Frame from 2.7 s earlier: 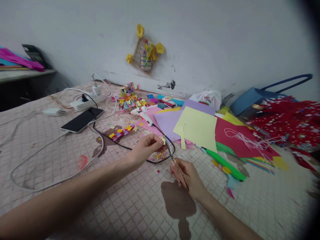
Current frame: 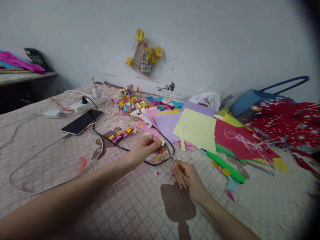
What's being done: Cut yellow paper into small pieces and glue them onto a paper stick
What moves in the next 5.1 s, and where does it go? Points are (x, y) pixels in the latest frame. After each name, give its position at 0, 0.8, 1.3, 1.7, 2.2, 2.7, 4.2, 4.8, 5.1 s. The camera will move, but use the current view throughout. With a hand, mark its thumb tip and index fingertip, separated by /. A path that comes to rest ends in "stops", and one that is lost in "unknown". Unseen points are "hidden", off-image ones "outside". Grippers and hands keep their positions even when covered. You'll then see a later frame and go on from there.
right hand: (170, 164)/(175, 177) (173, 161)/(171, 174) (172, 162)/(169, 174) stops

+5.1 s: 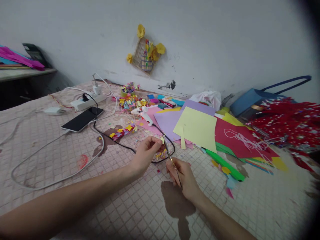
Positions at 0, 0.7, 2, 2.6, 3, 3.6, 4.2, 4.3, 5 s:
gold-handled scissors: (171, 160) (183, 153) (180, 154) (175, 162) stops
small pale yellow paper piece: (162, 140) (172, 158) (166, 148) (163, 141) stops
left hand: (163, 141)/(161, 145) (173, 157)/(169, 161) (170, 149)/(165, 152) (165, 143)/(162, 145) stops
right hand: (167, 161)/(169, 173) (174, 155)/(174, 160) (179, 154)/(173, 166) (171, 163)/(174, 175) stops

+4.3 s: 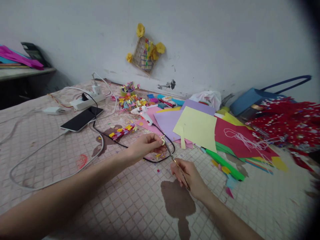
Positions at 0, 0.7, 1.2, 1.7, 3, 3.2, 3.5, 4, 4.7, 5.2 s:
gold-handled scissors: (174, 161) (175, 161) (174, 161) (174, 161) (174, 161) (175, 159) (183, 152) (180, 154) (174, 160) (174, 161)
small pale yellow paper piece: (163, 141) (163, 141) (164, 141) (164, 141) (164, 141) (164, 141) (169, 155) (169, 159) (163, 139) (162, 138)
left hand: (165, 142)/(162, 145) (165, 142)/(161, 145) (165, 141)/(161, 144) (165, 141)/(161, 144) (166, 142)/(161, 144) (166, 142)/(161, 145) (172, 157)/(167, 158) (171, 157)/(168, 156) (163, 139)/(159, 141) (161, 137)/(158, 140)
right hand: (170, 163)/(176, 176) (170, 163)/(176, 176) (170, 162)/(173, 175) (170, 162)/(173, 176) (170, 162)/(174, 176) (170, 160)/(173, 172) (175, 156)/(173, 160) (172, 161)/(174, 164) (170, 162)/(172, 173) (170, 163)/(175, 175)

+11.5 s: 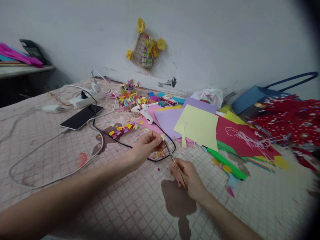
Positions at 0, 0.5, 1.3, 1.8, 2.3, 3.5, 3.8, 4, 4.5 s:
small pale yellow paper piece: (163, 137) (163, 137) (163, 137) (164, 139) (164, 139) (161, 144) stops
left hand: (164, 139)/(160, 141) (163, 139)/(161, 142) (163, 138)/(161, 141) (164, 140)/(162, 143) (164, 139)/(161, 142) (160, 144)/(159, 145) stops
right hand: (170, 162)/(173, 175) (169, 163)/(174, 175) (170, 163)/(174, 175) (172, 161)/(176, 176) (171, 161)/(178, 175) (175, 164)/(179, 177) stops

